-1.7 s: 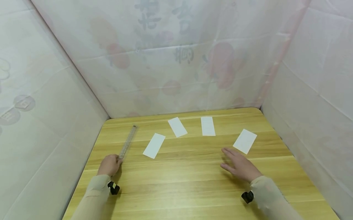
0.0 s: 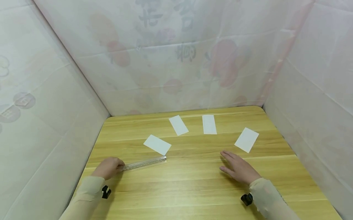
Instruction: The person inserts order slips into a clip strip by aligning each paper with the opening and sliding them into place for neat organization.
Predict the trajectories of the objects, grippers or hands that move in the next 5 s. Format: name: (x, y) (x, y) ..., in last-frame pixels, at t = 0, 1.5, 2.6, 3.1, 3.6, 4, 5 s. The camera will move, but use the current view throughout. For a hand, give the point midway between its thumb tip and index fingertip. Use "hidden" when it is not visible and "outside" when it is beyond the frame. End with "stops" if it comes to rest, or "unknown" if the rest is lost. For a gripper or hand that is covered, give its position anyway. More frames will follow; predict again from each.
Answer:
clear plastic clip strip: (141, 164) (164, 162) (185, 153) (190, 156) stops
left hand: (127, 170) (136, 162) (161, 153) (166, 156) (166, 157) (165, 157) (168, 159)

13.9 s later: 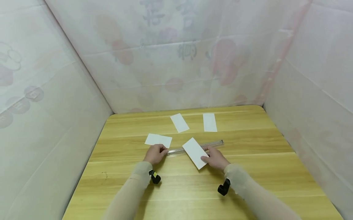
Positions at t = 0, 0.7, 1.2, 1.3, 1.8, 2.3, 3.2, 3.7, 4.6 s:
clear plastic clip strip: (195, 148) (204, 143) stops
white paper order slip: (196, 153) (193, 158) (186, 158) (185, 158) stops
left hand: (172, 153) (183, 144) stops
right hand: (207, 155) (201, 162) (194, 161) (193, 161) (191, 160) (191, 159) (191, 157) (194, 156) (194, 159)

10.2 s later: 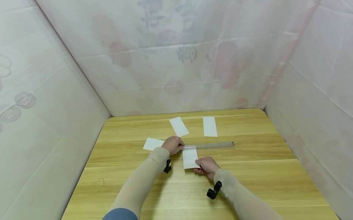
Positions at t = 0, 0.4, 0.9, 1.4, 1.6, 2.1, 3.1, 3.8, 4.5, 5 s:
white paper order slip: (190, 157) (192, 157) (193, 157) (193, 157) (193, 156) (193, 157) (195, 156) (198, 155) (201, 155) (202, 155)
right hand: (200, 163) (201, 164) (203, 163) (203, 163) (203, 163) (201, 162) (204, 162) (207, 163) (210, 162) (212, 162)

